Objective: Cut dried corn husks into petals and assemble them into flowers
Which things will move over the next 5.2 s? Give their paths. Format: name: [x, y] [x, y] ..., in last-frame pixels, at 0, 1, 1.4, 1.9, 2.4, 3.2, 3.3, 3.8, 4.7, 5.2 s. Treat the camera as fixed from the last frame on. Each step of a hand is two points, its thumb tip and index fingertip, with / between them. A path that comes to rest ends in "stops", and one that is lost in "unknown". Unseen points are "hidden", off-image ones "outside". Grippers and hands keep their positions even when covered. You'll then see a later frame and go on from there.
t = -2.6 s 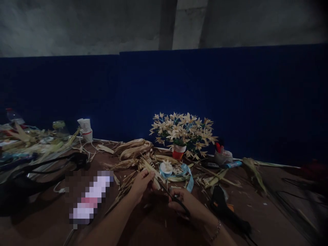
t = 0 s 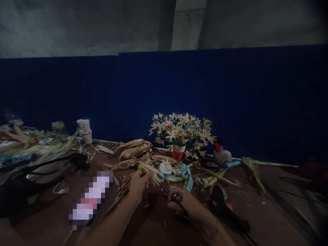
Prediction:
pale corn husk strip: [149, 169] [148, 172] [149, 170] [149, 169] [151, 170] [153, 172] [154, 171] [147, 169] [154, 177] [154, 176]
left hand: [153, 171]/[149, 177] [152, 172]/[149, 179] [151, 172]/[149, 179] [152, 170]/[149, 176] [154, 172]/[150, 177] [156, 176]/[152, 179] [156, 176]/[152, 180] [149, 169]/[146, 175] [157, 178]/[156, 180] [157, 178]/[155, 182]
right hand: [167, 205]/[171, 201] [164, 204]/[168, 200] [165, 204]/[168, 200] [169, 205]/[172, 202] [169, 206]/[171, 203] [170, 207]/[172, 205] [170, 207]/[172, 205] [170, 206]/[171, 203] [163, 202]/[161, 190] [162, 199]/[162, 196]

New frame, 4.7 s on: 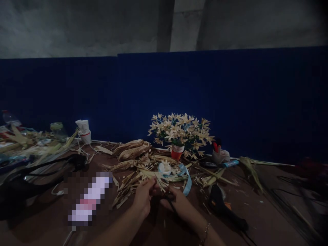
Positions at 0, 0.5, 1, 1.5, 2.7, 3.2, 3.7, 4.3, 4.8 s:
black-handled scissors: [166, 196] [165, 195] [166, 195] [175, 182] stops
pale corn husk strip: [153, 177] [153, 176] [153, 175] [155, 178] [159, 178] [160, 180] [160, 183] [161, 182] [162, 180]
left hand: [156, 178]/[155, 180] [156, 179]/[155, 182] [156, 178]/[155, 180] [155, 176]/[154, 182] [161, 180]/[161, 186] [165, 186]/[164, 184] [167, 188]/[166, 187] [165, 186]/[163, 186] [161, 180]/[160, 183]
right hand: [162, 202]/[160, 190] [161, 199]/[161, 196] [162, 201]/[163, 196] [168, 188]/[172, 179] [166, 187]/[169, 180] [166, 187]/[171, 179] [166, 188]/[171, 178] [168, 187]/[172, 178] [167, 188]/[170, 179]

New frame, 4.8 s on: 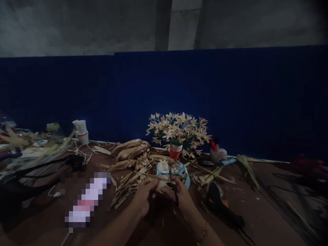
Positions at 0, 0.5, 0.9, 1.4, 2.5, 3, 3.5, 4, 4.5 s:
black-handled scissors: [172, 182] [166, 193] [163, 194] [163, 192] [177, 182] [168, 186] [161, 194] stops
pale corn husk strip: [160, 180] [143, 168] [147, 175] [154, 177] [161, 183] [147, 172] [148, 173] [150, 175] [151, 175]
left hand: [159, 179]/[158, 183] [143, 168]/[139, 174] [149, 173]/[146, 179] [153, 176]/[151, 182] [162, 181]/[162, 186] [148, 169]/[148, 176] [147, 169]/[149, 174] [150, 170]/[150, 177] [150, 169]/[151, 175]
right hand: [166, 187]/[168, 179] [161, 197]/[162, 193] [157, 200]/[157, 194] [155, 193]/[153, 188] [167, 183]/[171, 179] [162, 188]/[162, 190] [157, 195]/[157, 200] [156, 192]/[156, 197] [156, 196]/[160, 200]

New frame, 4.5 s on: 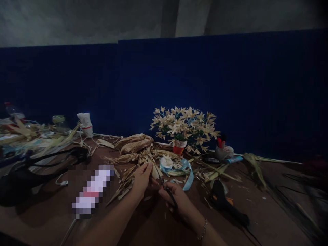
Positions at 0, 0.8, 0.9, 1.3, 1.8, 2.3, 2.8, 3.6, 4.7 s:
black-handled scissors: [165, 187] [167, 190] [167, 190] [167, 193] [167, 193] [168, 192] [170, 191] [169, 189] [177, 178]
pale corn husk strip: [154, 169] [152, 174] [151, 174] [151, 170] [152, 172] [153, 172] [155, 171] [157, 172] [164, 179]
left hand: [153, 163]/[154, 169] [156, 167]/[153, 173] [155, 167]/[152, 173] [151, 163]/[149, 168] [154, 165]/[152, 170] [153, 165]/[151, 169] [152, 165]/[152, 164] [153, 168]/[152, 168] [162, 177]/[160, 173]
right hand: [159, 189]/[163, 193] [162, 197]/[166, 198] [162, 197]/[166, 198] [162, 199]/[165, 199] [162, 199]/[165, 199] [162, 198]/[165, 199] [164, 195]/[168, 196] [165, 194]/[168, 195] [169, 183]/[172, 176]

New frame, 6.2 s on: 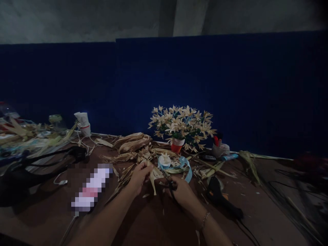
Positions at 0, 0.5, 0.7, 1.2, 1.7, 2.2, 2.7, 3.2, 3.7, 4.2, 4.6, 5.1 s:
black-handled scissors: [170, 183] [174, 177] [176, 176] [175, 175] [164, 184] [166, 180] [179, 175] [169, 178] [163, 184] [164, 185] stops
pale corn husk strip: [154, 174] [158, 181] [162, 181] [155, 171] [150, 163] [151, 164] [162, 172] [149, 163] [152, 164] stops
left hand: [154, 166]/[152, 168] [161, 171]/[155, 174] [165, 177]/[158, 178] [153, 165]/[150, 168] [152, 164]/[148, 171] [151, 165]/[149, 170] [162, 173]/[160, 175] [147, 160]/[146, 163] [152, 163]/[150, 167] [152, 164]/[151, 166] [152, 164]/[152, 165] [153, 165]/[154, 168]
right hand: [167, 189]/[164, 183] [166, 180]/[168, 173] [167, 179]/[171, 173] [168, 176]/[168, 175] [157, 187]/[158, 186] [159, 180]/[162, 185] [168, 175]/[173, 172] [163, 181]/[164, 183] [158, 185]/[158, 189] [158, 186]/[160, 190] [158, 188]/[161, 191] [160, 190]/[164, 193]

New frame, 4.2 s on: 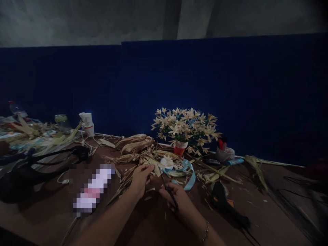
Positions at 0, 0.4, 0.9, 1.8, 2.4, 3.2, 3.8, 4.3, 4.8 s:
black-handled scissors: [167, 188] [167, 189] [168, 189] [169, 191] [171, 194] stops
right hand: [160, 189]/[162, 193] [161, 191]/[163, 195] [163, 193]/[166, 196] [164, 197]/[167, 199] [165, 199]/[168, 201] [163, 201]/[165, 201] [163, 200]/[167, 201] [163, 199]/[168, 202] [162, 198]/[166, 199]

